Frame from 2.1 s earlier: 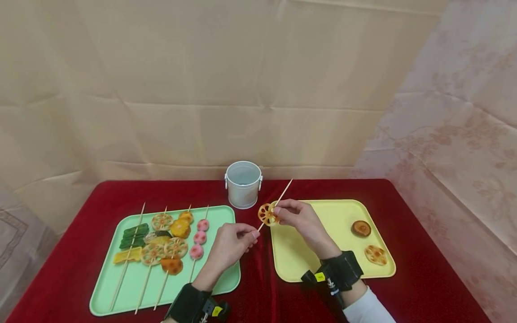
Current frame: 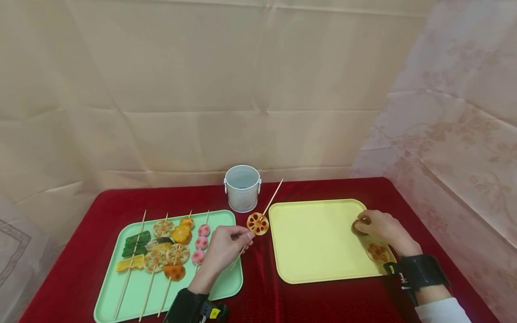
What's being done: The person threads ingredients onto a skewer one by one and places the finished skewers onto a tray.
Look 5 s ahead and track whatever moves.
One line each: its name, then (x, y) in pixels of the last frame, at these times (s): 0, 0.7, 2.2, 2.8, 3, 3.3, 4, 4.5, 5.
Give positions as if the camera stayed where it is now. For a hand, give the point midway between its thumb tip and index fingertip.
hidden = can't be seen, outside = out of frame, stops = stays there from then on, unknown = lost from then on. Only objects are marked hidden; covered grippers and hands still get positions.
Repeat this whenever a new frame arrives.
brown mushroom cap: (360, 226) (345, 214) (295, 193) (294, 190) (294, 190) (293, 190) (288, 191) (268, 207) (267, 206)
right hand: (356, 225) (345, 212) (297, 186) (296, 185) (296, 185) (296, 185) (290, 188) (270, 205) (279, 195)

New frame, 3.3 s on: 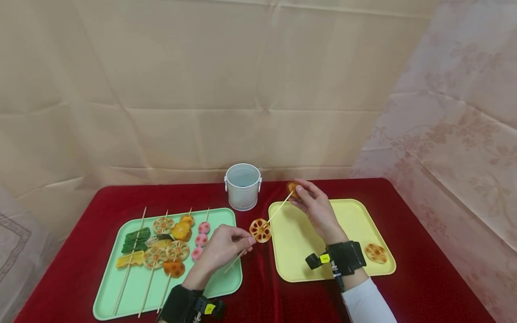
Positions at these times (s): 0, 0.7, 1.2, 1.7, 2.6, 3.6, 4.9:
wooden skewer: (259, 231) (260, 230) (260, 223) (258, 220) (255, 219) stops
lotus root slice: (260, 231) (261, 228) (259, 223) (257, 220) (254, 219) stops
brown mushroom cap: (294, 188) (289, 190) (269, 205) (268, 203) (264, 203) stops
lotus root slice: (376, 253) (376, 253) (376, 253) (376, 253) (376, 253) (376, 250) (317, 196)
left hand: (255, 242) (256, 240) (256, 234) (254, 231) (250, 230) stops
right hand: (296, 184) (291, 187) (270, 203) (280, 194) (361, 236) (365, 247) (315, 187)

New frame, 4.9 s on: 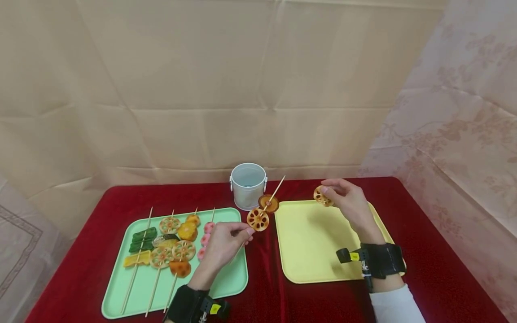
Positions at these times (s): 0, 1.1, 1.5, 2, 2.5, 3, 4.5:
wooden skewer: (258, 220) (263, 231) (263, 231) (261, 228) (263, 225) (263, 221) hidden
lotus root slice: (258, 220) (263, 229) (263, 230) (262, 225) (265, 222) (259, 224) hidden
brown mushroom cap: (268, 204) (278, 216) (277, 216) (277, 210) (277, 207) (272, 208) hidden
lotus root slice: (324, 196) (305, 187) (304, 187) (288, 196) (286, 192) (281, 194) hidden
right hand: (322, 187) (310, 180) (309, 181) (290, 191) (286, 193) (281, 197) unknown

